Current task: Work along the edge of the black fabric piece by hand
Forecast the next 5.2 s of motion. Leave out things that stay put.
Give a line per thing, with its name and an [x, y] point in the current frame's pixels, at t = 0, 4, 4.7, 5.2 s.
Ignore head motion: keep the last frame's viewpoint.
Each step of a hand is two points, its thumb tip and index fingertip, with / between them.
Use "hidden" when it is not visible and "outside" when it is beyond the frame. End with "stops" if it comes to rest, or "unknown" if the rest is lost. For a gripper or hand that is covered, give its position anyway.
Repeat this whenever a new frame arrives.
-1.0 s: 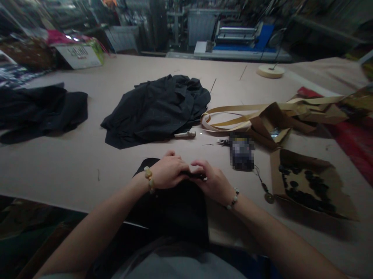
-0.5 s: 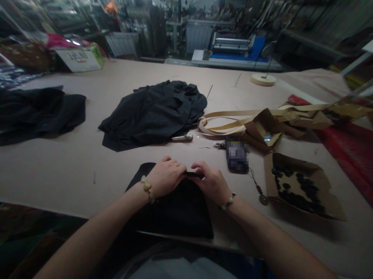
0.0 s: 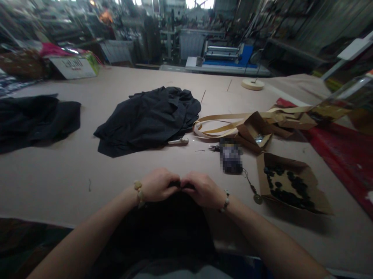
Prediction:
black fabric piece: [166, 229] [179, 192] [180, 206] [164, 216]
left hand: [177, 188]/[177, 188] [168, 215]/[168, 211] [157, 199]/[164, 188] [165, 179]/[169, 178]
right hand: [184, 189]/[182, 187] [197, 173]/[194, 175] [156, 172]/[153, 164] [164, 168]/[170, 162]

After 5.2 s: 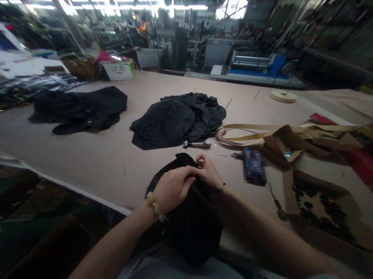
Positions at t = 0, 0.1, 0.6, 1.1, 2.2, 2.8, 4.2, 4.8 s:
black fabric piece: [186, 209] [179, 209] [179, 210] [175, 205] [172, 193] [171, 195] [174, 195] [174, 197]
left hand: [192, 176]/[195, 176] [191, 177]/[192, 178] [192, 179]/[195, 178] [186, 175]/[188, 176] [185, 161]/[186, 159] [185, 165]/[187, 165] [185, 166]/[186, 167] [184, 170]/[186, 170]
right hand: [189, 166]/[194, 162] [190, 167]/[194, 165] [194, 167]/[195, 166] [191, 165]/[188, 160] [191, 165]/[192, 154] [191, 165]/[192, 155] [191, 168]/[193, 154] [187, 168]/[184, 168]

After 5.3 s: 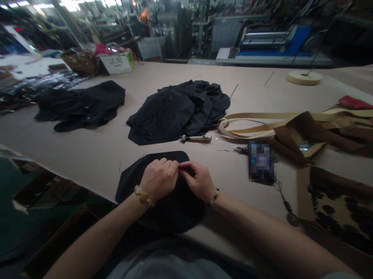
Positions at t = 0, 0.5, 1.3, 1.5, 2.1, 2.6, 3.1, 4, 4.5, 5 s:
left hand: [176, 168]/[175, 173] [179, 167]/[179, 174] [181, 170]/[174, 173] [181, 170]/[173, 173] [183, 174]/[174, 171] [181, 176]/[176, 173] [178, 177]/[174, 177] [179, 176]/[174, 176] [178, 175]/[174, 177] [177, 174]/[172, 177]
right hand: [182, 171]/[177, 168] [182, 168]/[180, 166] [182, 173]/[177, 166] [183, 171]/[176, 166] [183, 169]/[180, 164] [184, 175]/[180, 171] [184, 177]/[180, 175] [184, 174]/[181, 173] stops

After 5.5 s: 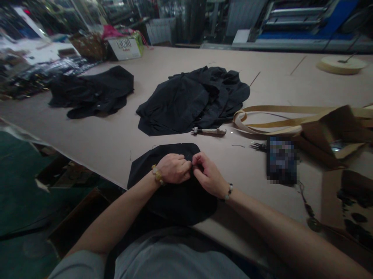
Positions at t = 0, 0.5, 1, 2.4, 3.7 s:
left hand: [189, 168]/[185, 170] [190, 169]/[185, 171] [189, 168]/[185, 170] [188, 161]/[187, 160] [187, 163]/[186, 158]
right hand: [197, 169]/[194, 166] [196, 171]/[193, 170] [195, 170]/[193, 168] [194, 158]/[196, 150] [193, 165]/[194, 152]

